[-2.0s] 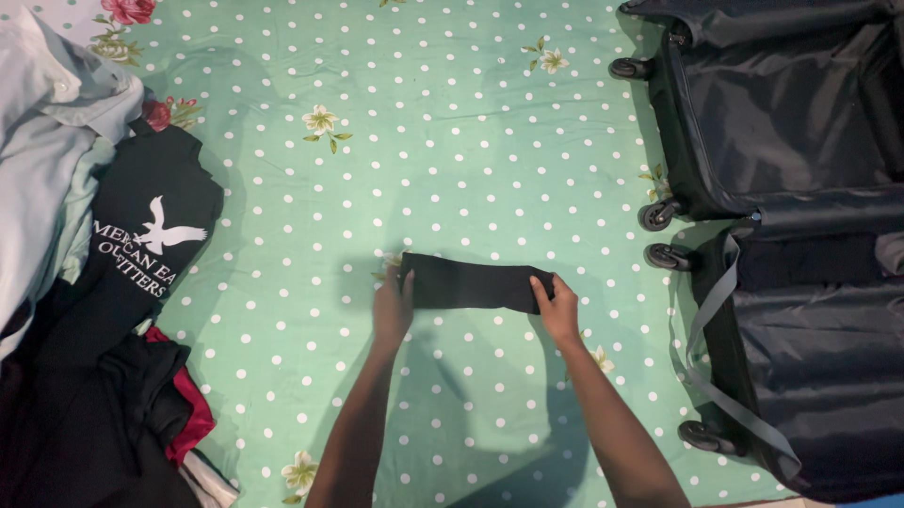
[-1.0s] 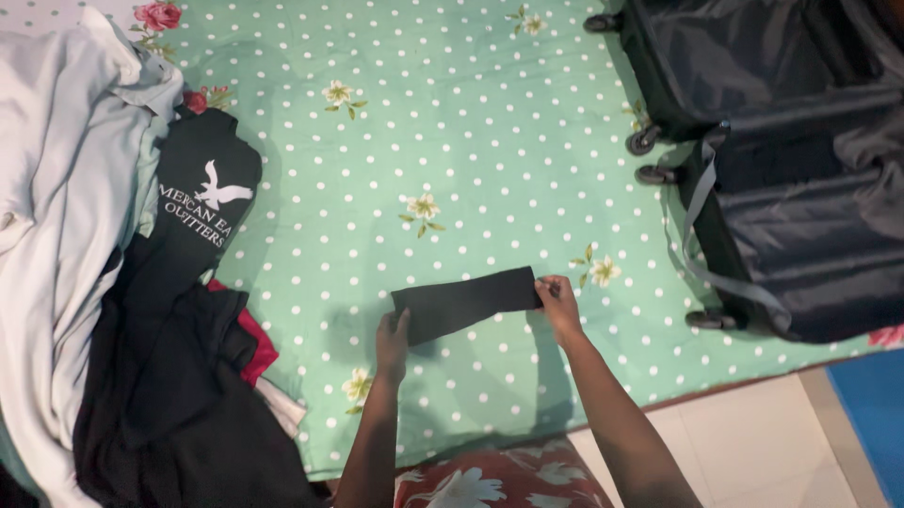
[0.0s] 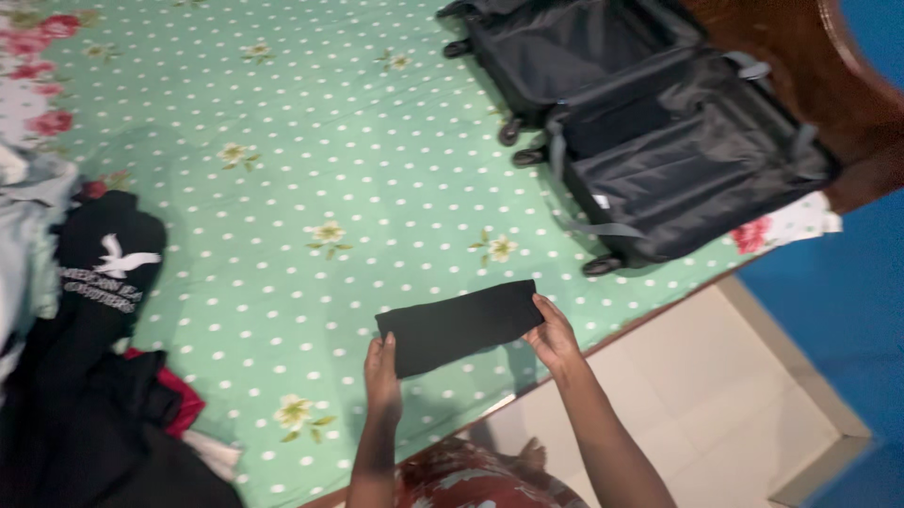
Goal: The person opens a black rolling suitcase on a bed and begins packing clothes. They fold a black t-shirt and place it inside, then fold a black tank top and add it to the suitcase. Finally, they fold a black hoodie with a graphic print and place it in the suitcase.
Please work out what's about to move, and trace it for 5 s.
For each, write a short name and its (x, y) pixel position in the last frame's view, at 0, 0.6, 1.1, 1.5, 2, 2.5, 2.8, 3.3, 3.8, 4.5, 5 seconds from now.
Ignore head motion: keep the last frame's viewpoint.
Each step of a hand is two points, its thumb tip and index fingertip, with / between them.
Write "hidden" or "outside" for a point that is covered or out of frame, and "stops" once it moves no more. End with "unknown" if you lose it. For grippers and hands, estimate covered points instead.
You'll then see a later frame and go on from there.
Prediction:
folded black garment: (459, 325) (632, 303) (677, 222) (654, 183) (632, 175) (635, 177) (647, 162) (639, 179) stops
left hand: (388, 338)/(395, 346) (559, 312)/(562, 311) (617, 221)/(610, 217) (602, 177)/(591, 172) (587, 183)/(568, 178) (645, 193)/(640, 153) (632, 201)/(628, 159) (626, 204)/(612, 163) (636, 207)/(608, 173) (632, 248)/(612, 228) (572, 364)/(553, 349)
right hand: (537, 297)/(529, 294) (716, 286)/(705, 275) (746, 218)/(753, 203) (713, 175)/(718, 159) (678, 162)/(676, 147) (669, 170)/(667, 159) (673, 152)/(666, 136) (654, 178)/(639, 160) (663, 178)/(653, 154) (641, 227)/(627, 201) (560, 315)/(549, 280)

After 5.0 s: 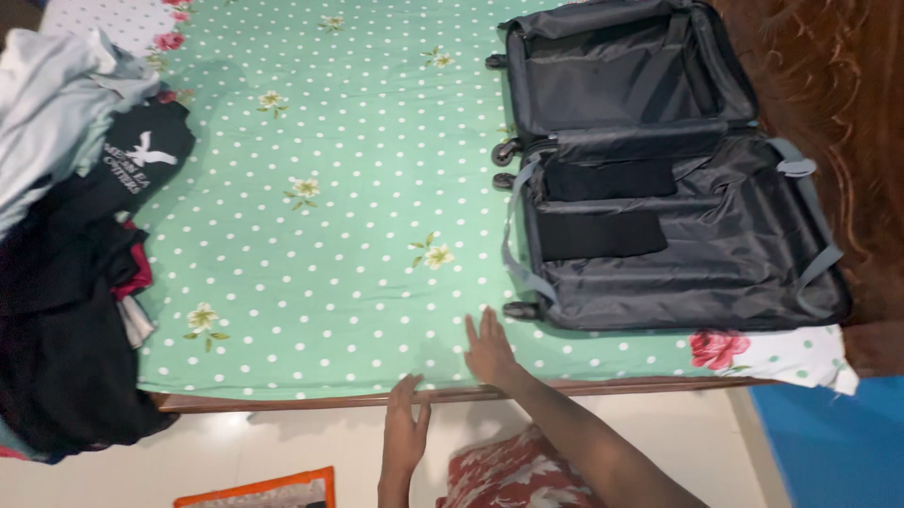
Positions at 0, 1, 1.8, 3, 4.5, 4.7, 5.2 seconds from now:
black eagle-print t-shirt: (127, 172) (127, 172) (127, 172) (173, 216) (245, 256) (255, 249) (308, 264)
left hand: (425, 398)/(417, 377) (299, 385)/(287, 356) (224, 327)/(211, 304) (189, 277)/(189, 277) (213, 281)/(209, 265) (172, 282)/(171, 253) (220, 267)/(202, 234)
right hand: (466, 353)/(469, 316) (344, 350)/(353, 314) (299, 330)/(320, 298) (232, 267)/(251, 268) (341, 254)/(336, 227) (392, 255)/(387, 233) (437, 274)/(443, 261)

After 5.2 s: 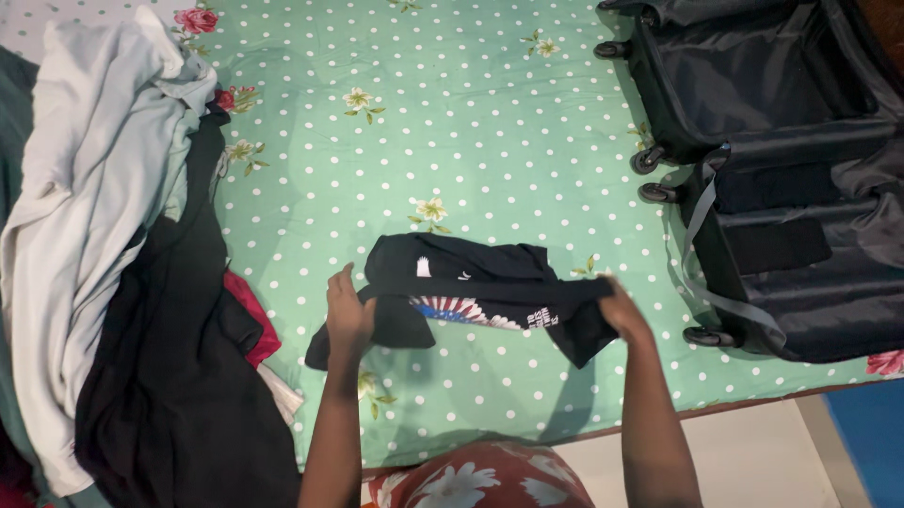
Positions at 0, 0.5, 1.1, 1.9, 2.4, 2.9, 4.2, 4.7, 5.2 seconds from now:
black eagle-print t-shirt: (473, 289) (476, 286) (453, 148) (476, 207) (476, 270) (478, 251) (471, 260) (472, 218) (467, 197)
left hand: (373, 300)/(350, 264) (421, 269)/(398, 242) (360, 151)/(344, 129) (353, 297)/(355, 274) (368, 377)/(358, 351) (357, 300)/(337, 272) (330, 228)/(312, 228) (343, 109)/(342, 104) (340, 219)/(322, 221)
right hand: (594, 287)/(593, 270) (541, 290)/(536, 267) (549, 138)/(547, 136) (615, 260)/(614, 247) (632, 313)/(624, 308) (608, 245)/(610, 223) (619, 213)/(616, 202) (579, 138)/(576, 131) (580, 205)/(600, 188)

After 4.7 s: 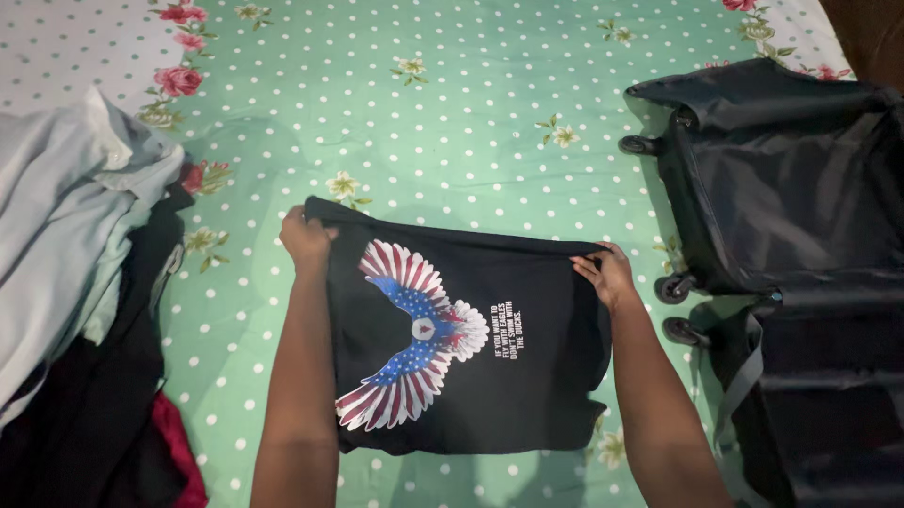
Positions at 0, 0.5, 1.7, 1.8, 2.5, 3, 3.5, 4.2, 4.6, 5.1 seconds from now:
black eagle-print t-shirt: (466, 336) (461, 312) (471, 324) (470, 326) (465, 336) (471, 326) (467, 342) (481, 350) (448, 351) (457, 343)
left hand: (316, 221)/(316, 213) (303, 355)/(283, 351) (365, 457)/(364, 438) (347, 447)/(340, 427) outside/(298, 482) outside outside outside (317, 449)/(302, 437) (300, 387)/(288, 389)
right hand: (597, 252)/(594, 242) (595, 339)/(621, 320) (647, 406)/(639, 398) (648, 407)/(642, 398) (655, 419)/(650, 412) (653, 436)/(648, 425) (582, 475)/(570, 466) (480, 463)/(480, 446) (600, 425)/(614, 425) (637, 376)/(651, 367)

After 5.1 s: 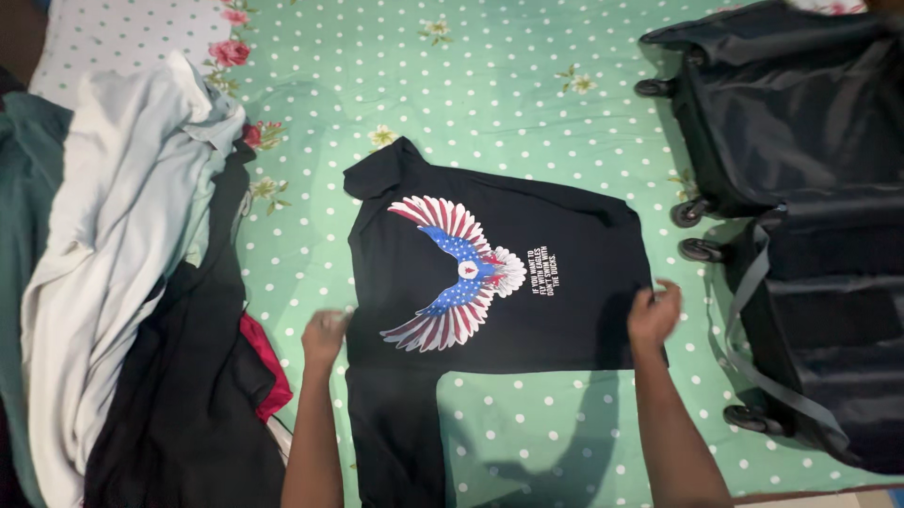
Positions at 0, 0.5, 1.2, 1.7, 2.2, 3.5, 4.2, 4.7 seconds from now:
black eagle-print t-shirt: (492, 274) (492, 274) (465, 228) (463, 235) (463, 221) (484, 223) stops
left hand: (348, 314)/(337, 318) (357, 184)/(364, 201) (313, 115)/(303, 128) (335, 140)/(325, 144) (387, 173)/(371, 150) (371, 402)/(373, 399) (376, 428)/(362, 427) (351, 366)/(335, 346)
right hand: (648, 289)/(660, 281) (592, 201)/(595, 210) (601, 142)/(607, 147) (605, 127)/(608, 131) (557, 159)/(573, 135) (617, 352)/(610, 351) (554, 378)/(548, 374) (556, 342)/(561, 327)

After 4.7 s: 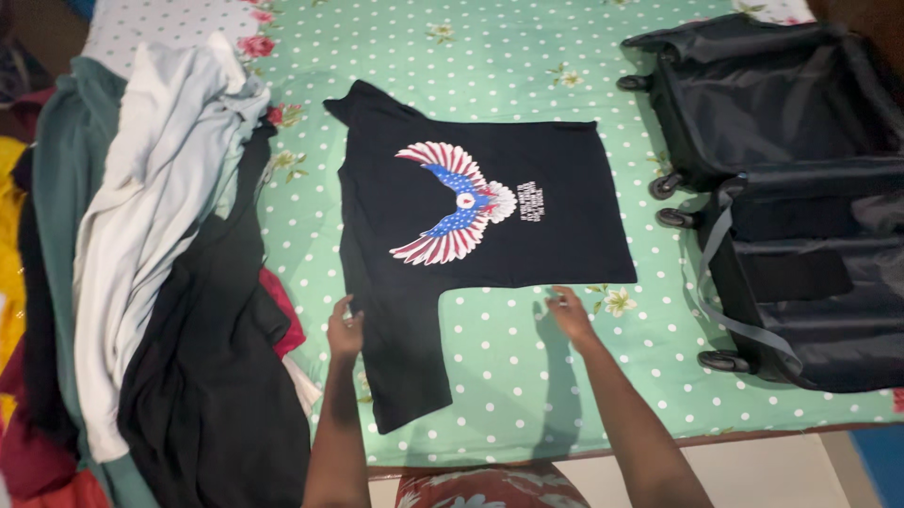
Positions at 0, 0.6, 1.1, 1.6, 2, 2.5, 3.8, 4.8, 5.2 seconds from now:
black eagle-print t-shirt: (483, 203) (483, 203) (483, 203) (483, 203) (483, 203) (466, 196) (471, 188) (474, 190) (484, 188)
left hand: (362, 311)/(349, 292) (350, 270)/(338, 257) (322, 257)/(313, 254) (389, 104)/(384, 100) (375, 82)/(347, 74) (364, 79)/(344, 74) (368, 234)/(339, 213) (369, 372)/(366, 366) (372, 364)/(365, 356)
right hand: (547, 299)/(551, 288) (619, 261)/(619, 261) (618, 249)/(623, 244) (570, 142)/(583, 128) (562, 131)/(570, 116) (566, 120)/(568, 118) (594, 228)/(612, 211) (469, 347)/(469, 336) (420, 375)/(403, 349)

